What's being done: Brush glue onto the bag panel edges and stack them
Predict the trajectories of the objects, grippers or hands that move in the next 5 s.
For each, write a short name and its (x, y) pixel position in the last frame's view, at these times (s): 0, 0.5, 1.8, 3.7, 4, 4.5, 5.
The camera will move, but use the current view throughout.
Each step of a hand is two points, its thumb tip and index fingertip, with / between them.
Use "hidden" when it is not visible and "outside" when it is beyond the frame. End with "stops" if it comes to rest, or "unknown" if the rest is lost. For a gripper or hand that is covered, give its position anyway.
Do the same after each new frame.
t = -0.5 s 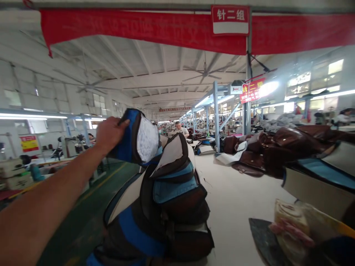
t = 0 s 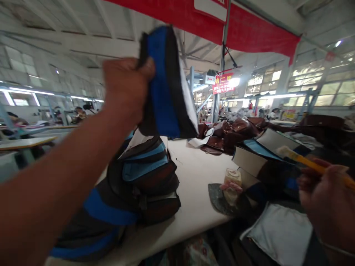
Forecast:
yellow-handled glue brush: hidden (294, 153) (229, 164) (225, 172) (228, 157) (228, 157) (253, 152)
black bag panel with royal blue stripe: (166, 85) (199, 178) (202, 184) (209, 189) (210, 186) (209, 186) (221, 181)
left hand: (157, 60)/(150, 77) (196, 170)/(197, 176) (202, 179)/(203, 176) (203, 177)/(203, 169) (206, 171)/(209, 171) (204, 167)/(207, 169) (207, 158)/(210, 158)

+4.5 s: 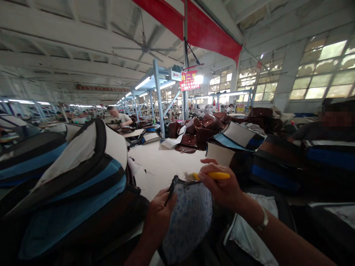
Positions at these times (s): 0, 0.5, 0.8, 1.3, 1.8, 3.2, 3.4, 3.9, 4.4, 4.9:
yellow-handled glue brush: (206, 177) (230, 157) (222, 186) (213, 191) (197, 189) (201, 180) (202, 193) (199, 189) (198, 215) (199, 195)
black bag panel with royal blue stripe: (187, 218) (201, 207) (188, 233) (178, 225) (175, 224) (176, 218) (176, 216) (173, 214) (181, 211) (185, 225)
left hand: (177, 192)/(182, 190) (180, 178)/(184, 176) (179, 184)/(176, 178) (192, 251)/(191, 234) (183, 221)/(185, 231) (187, 221)/(190, 219) (185, 225)/(193, 222) (181, 219)/(187, 214) (166, 206)/(168, 207) (172, 209)/(178, 210)
right hand: (197, 181)/(197, 184) (235, 153)/(231, 155) (226, 181)/(223, 183) (218, 186)/(215, 190) (192, 185)/(195, 190) (194, 180)/(197, 186) (194, 194)/(197, 201) (195, 181)/(200, 187) (204, 195)/(203, 205) (202, 181)/(203, 190)

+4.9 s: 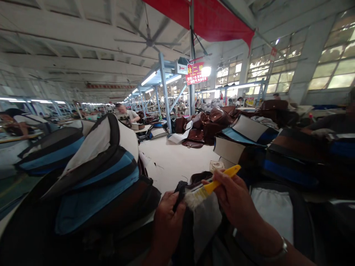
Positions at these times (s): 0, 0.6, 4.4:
yellow-handled glue brush: (212, 186) (203, 180) (342, 247)
black bag panel with royal blue stripe: (197, 214) (199, 217) (204, 154)
black bag panel with teal and brown stripe: (97, 155) (97, 155) (187, 185)
left hand: (184, 199)/(189, 200) (185, 197)/(188, 204) (181, 175)/(181, 179)
right hand: (214, 173)/(215, 182) (194, 183)/(196, 187) (346, 250)/(331, 232)

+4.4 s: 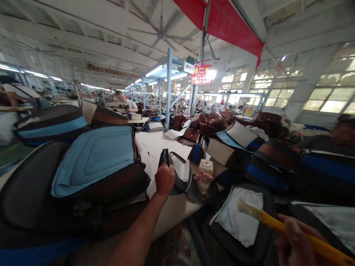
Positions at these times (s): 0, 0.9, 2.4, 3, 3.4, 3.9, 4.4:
yellow-handled glue brush: (283, 226) (205, 175) (198, 158) (207, 167) (198, 168) (195, 169) (197, 187)
black bag panel with teal and brown stripe: (175, 174) (167, 177) (174, 180) (177, 182) (177, 181) (177, 182) (171, 181)
left hand: (171, 164)/(170, 167) (160, 203)/(154, 192) (181, 186)/(184, 189) (183, 185)/(185, 188) (184, 190)/(191, 184) (185, 193)/(193, 188) (169, 177)/(168, 175)
right hand: (284, 226)/(280, 217) (200, 173)/(201, 174) (191, 159)/(193, 164) (200, 167)/(200, 171) (194, 166)/(198, 171) (191, 168)/(196, 171) (203, 176)/(203, 180)

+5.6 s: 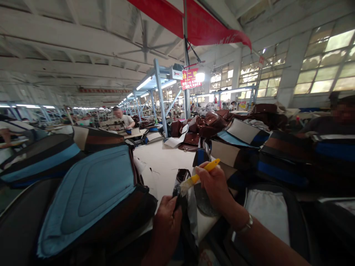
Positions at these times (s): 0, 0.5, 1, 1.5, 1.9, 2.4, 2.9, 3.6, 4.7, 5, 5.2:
yellow-handled glue brush: (199, 177) (198, 178) (292, 160) (278, 186) (255, 192) (230, 183) (200, 190) (216, 189) (199, 186) (224, 211) (215, 231)
black bag panel with teal and brown stripe: (184, 211) (187, 210) (206, 205) (198, 201) (190, 197) (186, 207) (185, 217) (191, 215) (189, 215) (186, 215) (182, 215)
left hand: (181, 206)/(185, 207) (180, 204)/(183, 203) (177, 193)/(181, 181) (179, 168)/(177, 166) (200, 216)/(188, 203) (195, 209)/(197, 214) (194, 216)/(195, 223) (199, 216)/(203, 218) (209, 226)/(212, 222) (183, 206)/(184, 202) (177, 210)/(182, 209)
right hand: (198, 168)/(200, 175) (197, 168)/(197, 175) (299, 151)/(296, 159) (281, 181)/(287, 191) (257, 186)/(264, 199) (230, 175)/(232, 177) (195, 187)/(199, 191) (210, 192)/(217, 199) (198, 191)/(206, 189) (221, 188)/(224, 196) (217, 214)/(220, 222)

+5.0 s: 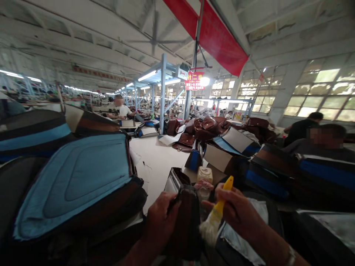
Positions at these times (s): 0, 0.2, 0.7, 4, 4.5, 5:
yellow-handled glue brush: (219, 209) (209, 227) (208, 205) hidden hidden (306, 219)
black bag panel with teal and brown stripe: (181, 211) (177, 210) (179, 212) (183, 164) (183, 164) hidden
brown-striped bag panel with light blue padding: (78, 179) (78, 179) (78, 179) (78, 179) (133, 190) (178, 199)
left hand: (177, 202)/(178, 198) (171, 204)/(177, 204) (178, 209)/(181, 208) (113, 220)/(101, 183) unknown
right hand: (218, 188)/(220, 196) (212, 211)/(214, 219) (210, 189)/(210, 194) unknown

